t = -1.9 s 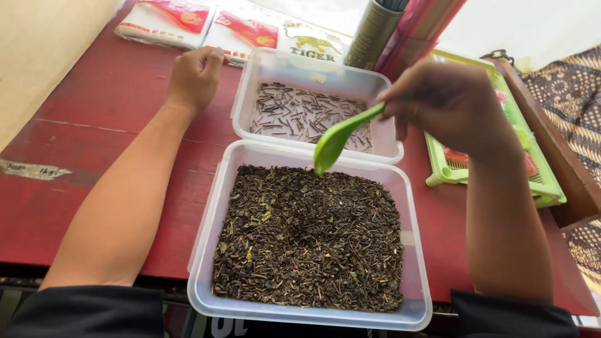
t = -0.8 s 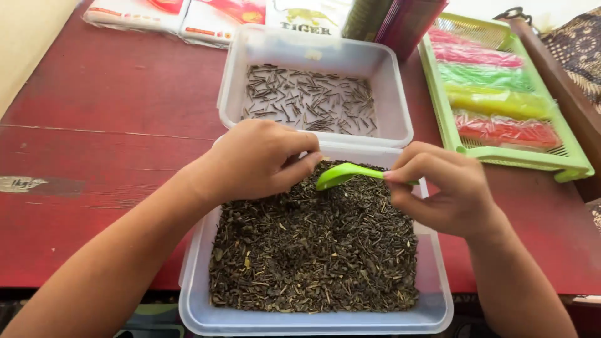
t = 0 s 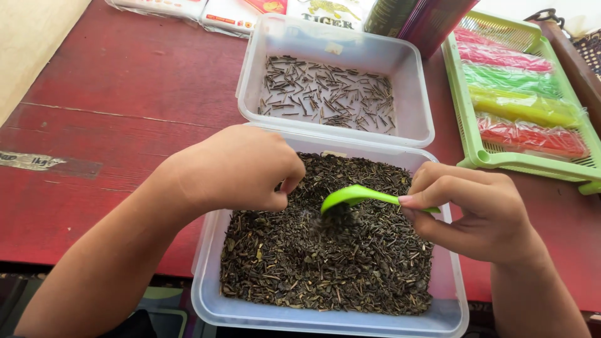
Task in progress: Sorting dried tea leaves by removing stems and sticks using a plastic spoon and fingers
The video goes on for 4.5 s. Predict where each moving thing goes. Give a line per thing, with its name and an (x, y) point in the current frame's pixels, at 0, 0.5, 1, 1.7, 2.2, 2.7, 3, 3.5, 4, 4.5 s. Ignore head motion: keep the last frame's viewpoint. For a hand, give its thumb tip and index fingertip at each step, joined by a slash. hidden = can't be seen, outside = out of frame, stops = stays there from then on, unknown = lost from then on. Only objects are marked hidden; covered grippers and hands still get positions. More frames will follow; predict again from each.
green plastic spoon: (364, 193) (356, 191) (362, 180) (382, 161) (366, 176) (368, 181) (350, 177) (362, 164) (373, 158) (399, 178)
left hand: (276, 194)/(275, 198) (268, 204)/(267, 195) (281, 189)/(276, 185) (315, 170)/(333, 166) (332, 182)/(331, 179) (337, 186)/(325, 175) (348, 161)/(339, 154) (340, 124)/(365, 76) (290, 80)/(293, 71) (343, 136)/(301, 151)
right hand: (403, 211)/(415, 210) (390, 206)/(399, 204) (390, 189)/(401, 191) (418, 166)/(432, 167) (396, 174)/(408, 176) (397, 173)/(409, 175) (388, 198)/(401, 201) (399, 186)/(416, 187) (407, 177)/(430, 178) (434, 165)/(451, 165)

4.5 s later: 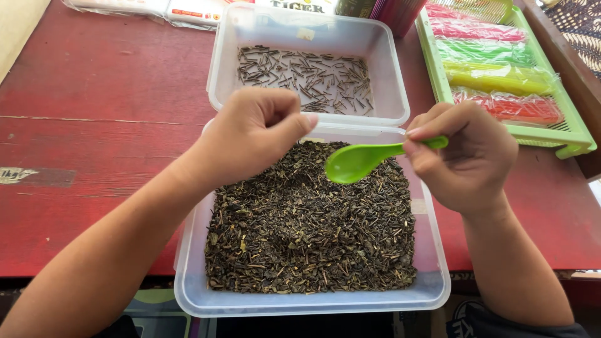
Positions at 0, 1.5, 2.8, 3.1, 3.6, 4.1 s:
green plastic spoon: (374, 156) (355, 173) (338, 169) (327, 136) (325, 136) (328, 163)
left hand: (314, 119)/(273, 137) (342, 188)/(312, 197) (328, 208)/(334, 163) (304, 167)/(310, 133) (305, 164)/(311, 131) (305, 189)/(313, 161)
right hand: (407, 140)/(422, 138) (379, 157)/(378, 160) (389, 147)/(391, 150) (381, 167)/(405, 157) (337, 276)/(340, 264) (347, 249)/(354, 251)

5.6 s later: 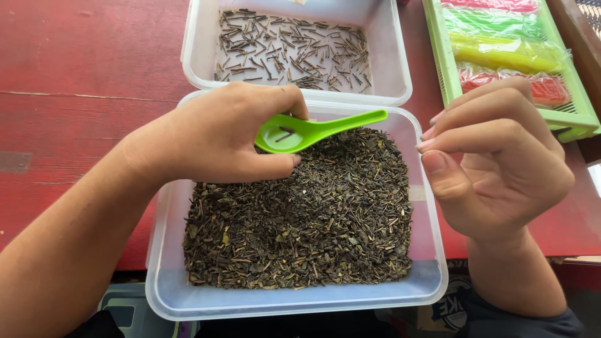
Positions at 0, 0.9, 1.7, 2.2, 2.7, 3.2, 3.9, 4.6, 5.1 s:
green plastic spoon: (314, 130) (316, 140) (318, 178) (326, 144) (325, 152) (323, 156) (324, 169) stops
left hand: (290, 160)/(297, 124) (293, 169)/(302, 132) (293, 207)/(307, 175) (304, 176)/(311, 139) (304, 182)/(310, 150) (303, 187)/(307, 154) (302, 198)/(307, 167) stops
right hand: (427, 145)/(432, 148) (369, 209)/(377, 209) (340, 180)/(332, 171) (400, 219)/(409, 212) (375, 207)/(387, 204) (377, 194)/(365, 191) (387, 180)/(385, 172) (384, 253)/(406, 251) (392, 242)/(410, 238)

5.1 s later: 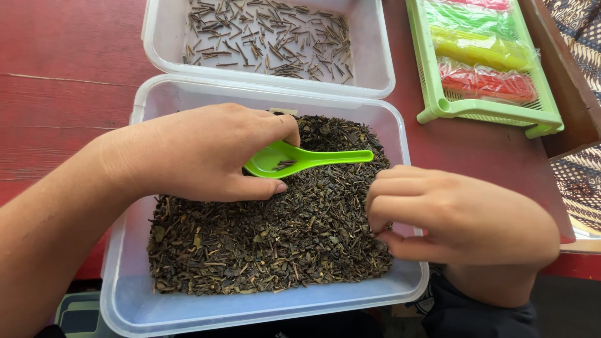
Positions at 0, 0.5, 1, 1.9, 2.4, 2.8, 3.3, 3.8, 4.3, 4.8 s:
green plastic spoon: (303, 159) (304, 165) (296, 165) (295, 112) (295, 115) (297, 133) (299, 132) (303, 104) (304, 110) (306, 134)
left hand: (280, 191)/(286, 157) (279, 194)/(278, 164) (281, 194)/(278, 165) (271, 143)/(275, 107) (271, 147)/(272, 115) (271, 163)/(275, 130) (284, 162)/(280, 132) (286, 140)/(281, 102) (288, 146)/(280, 110) (284, 169)/(281, 128)
right hand: (375, 238)/(394, 233) (339, 192)/(335, 185) (305, 172)/(306, 166) (344, 149)/(352, 146) (347, 152)/(355, 151) (335, 160)/(343, 155) (387, 104)/(394, 111) (318, 166)/(310, 158) (316, 164)/(315, 158) (319, 161)/(321, 157)

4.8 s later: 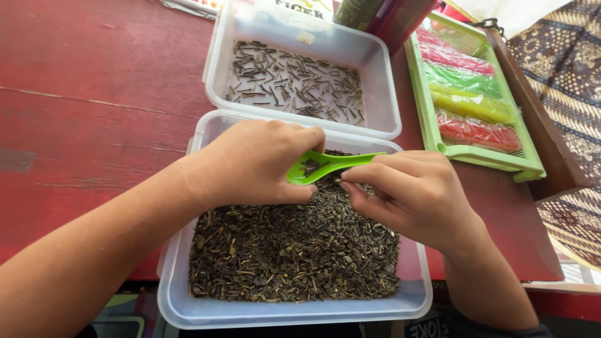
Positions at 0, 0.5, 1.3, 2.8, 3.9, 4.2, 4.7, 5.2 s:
green plastic spoon: (332, 163) (323, 143) (323, 138) (329, 106) (306, 84) (305, 82) (310, 94) (309, 95)
left hand: (311, 191)/(310, 157) (310, 172)/(304, 143) (313, 166)/(304, 135) (323, 136)/(317, 106) (310, 110)/(291, 83) (307, 109)/(287, 84) (302, 123)/(297, 94) (305, 125)/(296, 93)
right hand: (346, 184)/(349, 182) (341, 196)/(340, 191) (334, 192)/(335, 186) (378, 148)/(371, 149) (270, 174)/(265, 167) (275, 180)/(276, 170) (309, 106)/(316, 109) (299, 131)/(308, 142)

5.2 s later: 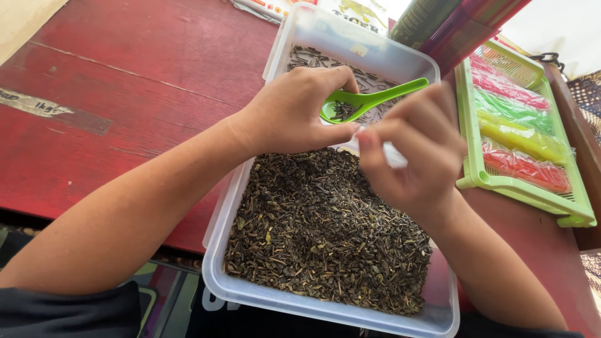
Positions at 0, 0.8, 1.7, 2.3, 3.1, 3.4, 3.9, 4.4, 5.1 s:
green plastic spoon: (366, 100) (364, 100) (366, 107) (363, 118) (370, 114) (369, 115) (370, 116) (369, 114) (360, 124)
left hand: (357, 128)/(352, 97) (351, 129)/(343, 101) (359, 134)/(347, 106) (354, 143)/(351, 114) (355, 139)/(351, 108) (354, 141)/(352, 108) (354, 142)/(353, 109) (356, 140)/(351, 114) (354, 146)/(352, 117)
right hand: (362, 130)/(364, 142) (244, 210)/(254, 218) (337, 185)/(343, 182) (381, 116)/(382, 112) (259, 216)/(264, 211) (250, 216)/(256, 215) (304, 188)/(305, 190) (359, 164)/(364, 165) (380, 138)/(387, 136)

